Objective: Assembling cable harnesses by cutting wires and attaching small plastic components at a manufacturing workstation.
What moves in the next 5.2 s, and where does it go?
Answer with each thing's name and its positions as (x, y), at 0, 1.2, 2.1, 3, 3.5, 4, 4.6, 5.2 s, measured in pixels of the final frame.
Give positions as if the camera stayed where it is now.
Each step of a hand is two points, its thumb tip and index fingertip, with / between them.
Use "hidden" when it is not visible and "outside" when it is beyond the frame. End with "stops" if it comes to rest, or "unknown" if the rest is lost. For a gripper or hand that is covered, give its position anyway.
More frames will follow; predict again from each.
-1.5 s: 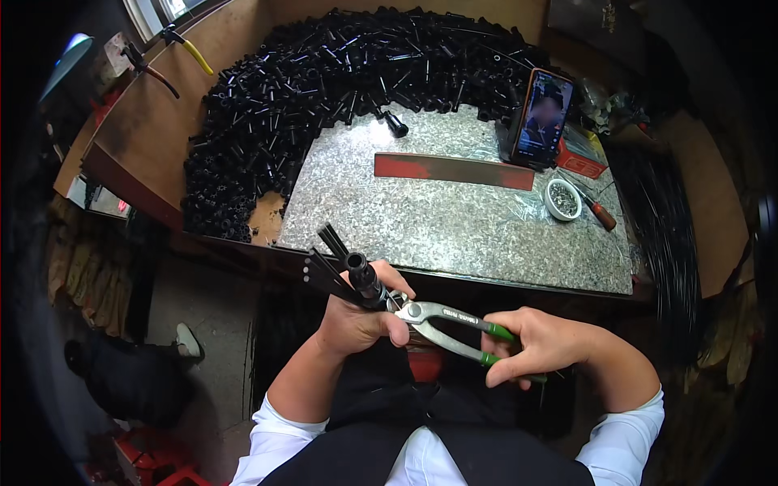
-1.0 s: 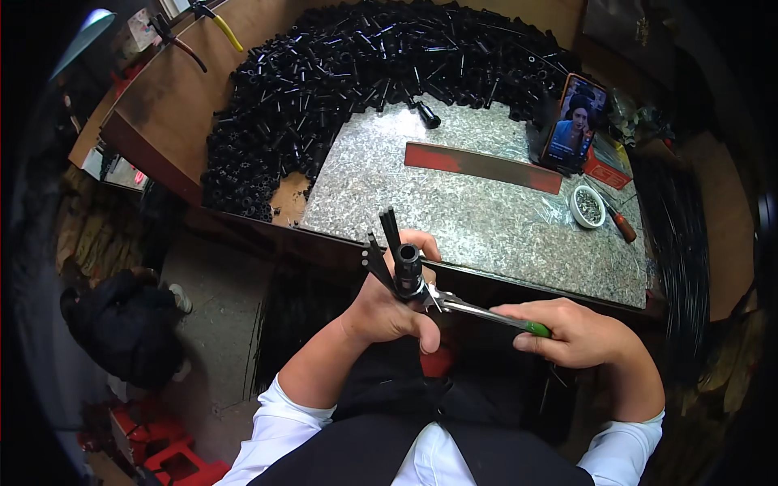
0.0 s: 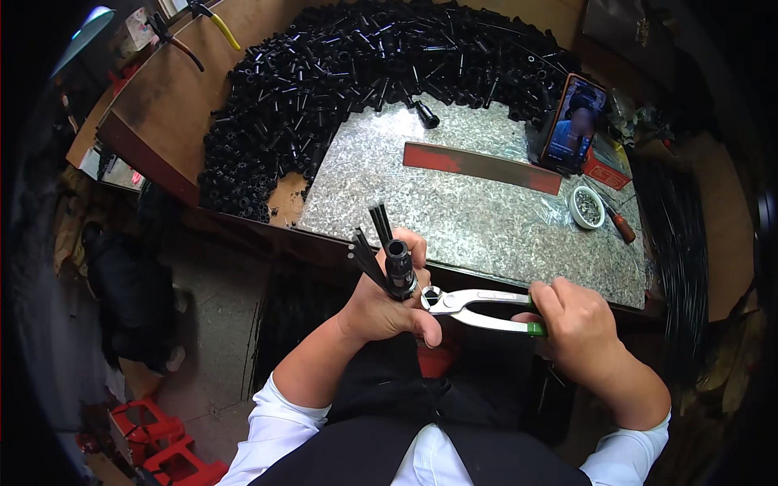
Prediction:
green-handled steel pincers: (484, 310) (479, 300) (439, 287) (473, 298) (487, 307) (484, 307) (487, 305) (478, 320)
black rod bundle with plastic hub and wire: (390, 264) (369, 257) hidden (354, 254) (390, 279) (389, 276) (397, 288) (368, 258)
left hand: (428, 343)/(412, 259) (364, 303)/(404, 272) (440, 314)/(450, 283) (359, 305)/(392, 254) (425, 306)/(414, 269) (414, 323)/(414, 266) (426, 316)/(416, 274) (398, 305)/(402, 267)
right hand: (526, 318)/(540, 300) (526, 319)/(536, 297) (452, 289)/(472, 273) (526, 325)/(537, 314) (557, 323)/(550, 301) (559, 324)/(552, 307) (561, 321)/(556, 303) (545, 309)/(547, 307)

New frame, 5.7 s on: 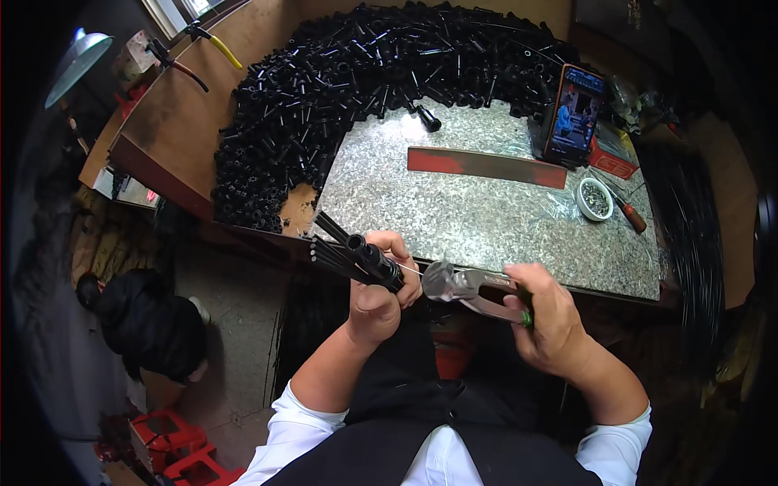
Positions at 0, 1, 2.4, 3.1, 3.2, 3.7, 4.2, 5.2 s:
green-handled steel pincers: (477, 292) (482, 222) (484, 295) (493, 302) (494, 301) (475, 301) (454, 299) (503, 264)
black rod bundle with plastic hub and wire: (362, 258) (381, 267) (380, 267) (408, 283) (410, 283) (377, 280) (359, 279) (347, 265)
left hand: (364, 302)/(403, 251) (399, 301)/(411, 248) (400, 318)/(411, 251) (434, 343)/(419, 269) (440, 345)/(420, 269) (417, 342)/(410, 281) (373, 334)/(399, 280) (369, 311)/(396, 276)
right hand: (515, 301)/(515, 272) (430, 296)/(450, 253) (523, 294)/(542, 294) (541, 301)/(553, 296) (544, 298)/(558, 296) (506, 299)/(529, 299) (472, 301)/(496, 300) (503, 294)/(524, 289)

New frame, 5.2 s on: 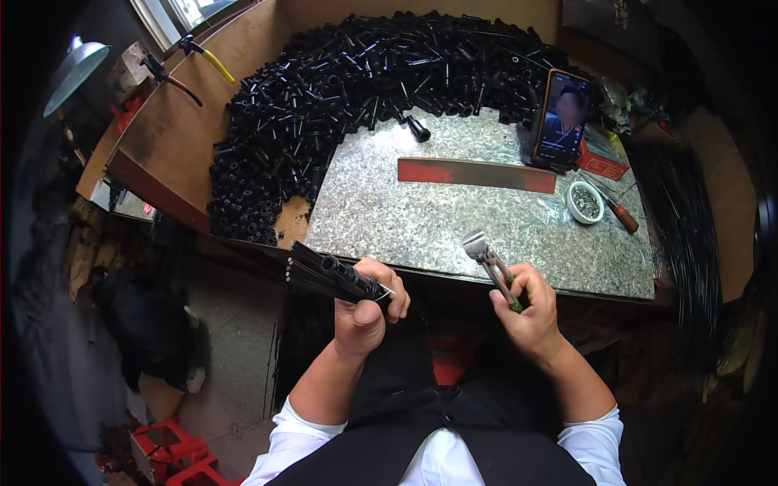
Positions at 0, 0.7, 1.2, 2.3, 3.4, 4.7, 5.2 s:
green-handled steel pincers: (495, 270) (473, 279) (411, 304) (395, 365) (484, 248) (497, 245) (504, 265)
black rod bundle with plastic hub and wire: (339, 276) (378, 290) hidden (398, 296) (375, 295) (363, 298) (368, 295)
left hand: (361, 319)/(389, 285) (433, 305)/(408, 296) (440, 312)/(418, 294) (440, 322)/(417, 304) (426, 297)/(402, 299) (417, 295)/(397, 301) (435, 311)/(399, 305)
right hand: (496, 299)/(516, 294) (462, 313)/(493, 310) (430, 310)/(462, 310) (435, 330)/(448, 325) (465, 291)/(487, 278) (476, 288)/(496, 276) (516, 282)/(539, 284)

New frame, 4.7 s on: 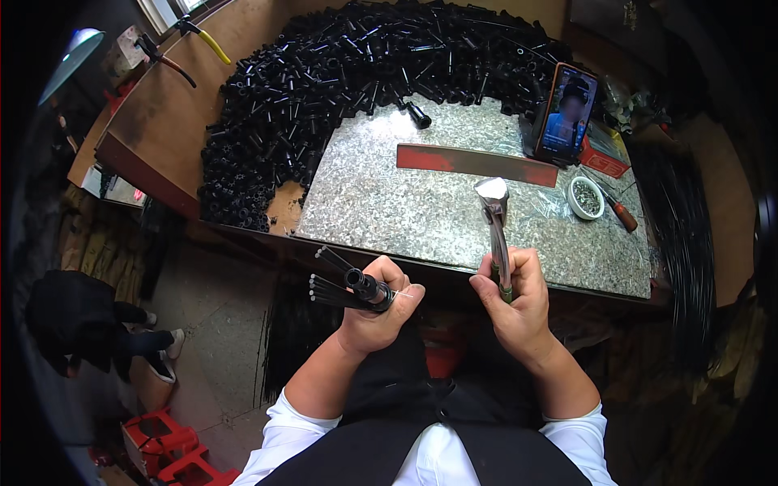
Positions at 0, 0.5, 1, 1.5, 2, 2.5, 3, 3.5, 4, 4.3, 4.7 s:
green-handled steel pincers: (498, 237) (505, 258) (503, 266) (509, 274) (500, 307) (486, 314) (479, 305) (463, 306) (474, 301) (471, 307) (471, 312)
black rod bundle with plastic hub and wire: (359, 288) (364, 285) (396, 276) (414, 266) (413, 286) (398, 306) (382, 305) (376, 297) (381, 303) (381, 306) (387, 311)
left hand: (415, 286)/(394, 292) (434, 303)/(396, 296) (455, 324)/(415, 289) (468, 313)/(428, 285) (460, 331)/(427, 300) (437, 362)/(430, 291) (435, 357)/(418, 278) (447, 333)/(415, 281) (444, 349)/(429, 289) (441, 362)/(428, 289) (442, 365)/(432, 294)
right hand: (475, 280)/(497, 268) (516, 276)/(540, 278) (545, 252)/(553, 253) (556, 253)/(563, 269) (539, 321)/(550, 298) (522, 320)/(533, 305) (528, 298)/(534, 291) (496, 311)/(508, 307) (517, 289)/(522, 286) (515, 301)/(517, 293) (510, 311)/(514, 303)

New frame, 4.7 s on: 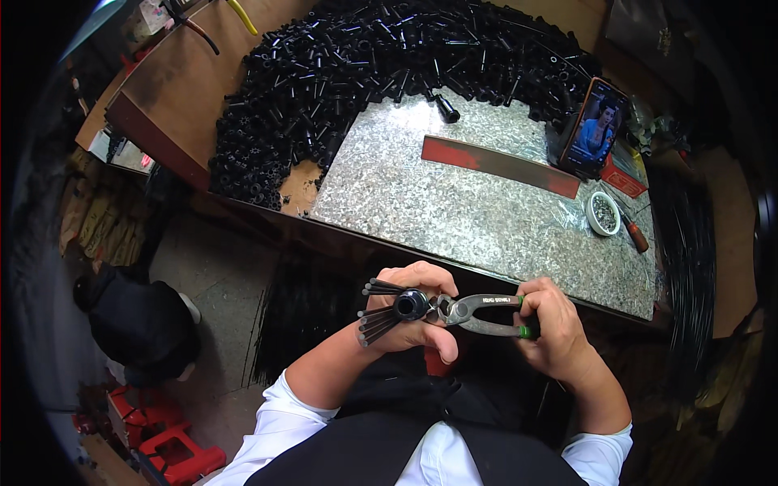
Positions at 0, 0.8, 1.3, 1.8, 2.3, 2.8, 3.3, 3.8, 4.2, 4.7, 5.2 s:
green-handled steel pincers: (484, 315) (483, 335) (497, 370) (495, 346) (491, 316) (509, 311) (505, 304) (493, 308) (480, 307) (504, 298) (497, 301)
black rod bundle with plastic hub and wire: (402, 306) (404, 327) (442, 348) (439, 302) (435, 271) (454, 288) (446, 270) (432, 272) (415, 268) (429, 269) (413, 269)
left hand: (454, 367)/(449, 293) (444, 377)/(447, 301) (447, 396)/(474, 331) (452, 363)/(473, 296) (454, 342)/(466, 281) (475, 344)/(480, 288) (467, 342)/(474, 272) (454, 342)/(470, 275) (438, 336)/(464, 266) (458, 337)/(463, 259) (462, 332)/(457, 264)
right hand: (521, 318)/(528, 310) (517, 340)/(524, 324) (521, 422)/(510, 398) (528, 367)/(528, 373) (525, 352)/(526, 338) (542, 332)/(536, 289) (541, 320)/(539, 267) (534, 323)/(520, 278) (517, 329)/(498, 277) (550, 299)/(554, 290) (554, 298)/(556, 299)

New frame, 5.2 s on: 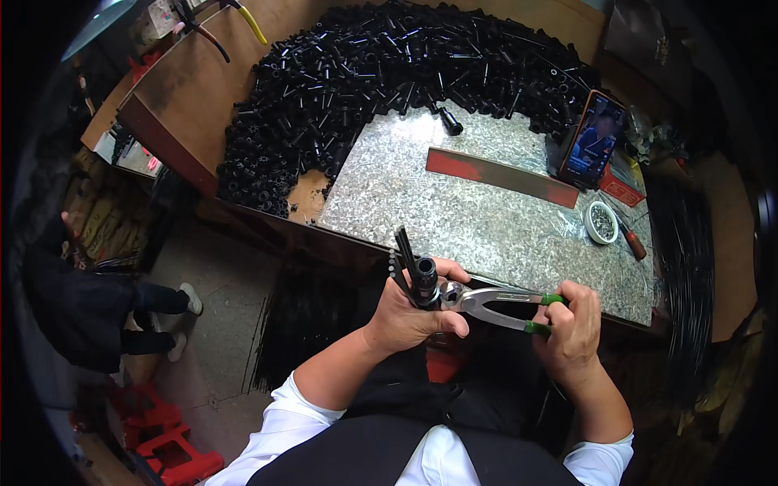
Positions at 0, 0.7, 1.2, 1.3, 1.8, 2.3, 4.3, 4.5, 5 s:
green-handled steel pincers: (498, 307) (474, 316) (487, 321) (489, 322) (481, 328) (484, 332) (583, 227) (521, 280) (517, 312)
black rod bundle with plastic hub and wire: (418, 276) (390, 283) (410, 312) (414, 312) (404, 317) (407, 321) (385, 257) (426, 296) (430, 311)
left hand: (466, 336)/(460, 271) (450, 347)/(445, 272) (460, 363)/(464, 292) (462, 363)/(465, 293) (455, 371)/(461, 296) (438, 383)/(466, 303) (397, 301)/(415, 233) (441, 341)/(447, 282) (442, 355)/(452, 274)
right hand: (553, 304)/(555, 305) (491, 312)/(512, 318) (519, 318)/(528, 314) (523, 320)/(531, 316) (500, 339)/(511, 310) (501, 348)/(509, 317) (549, 243)/(549, 247) (466, 300)/(468, 295) (453, 315)/(455, 307)

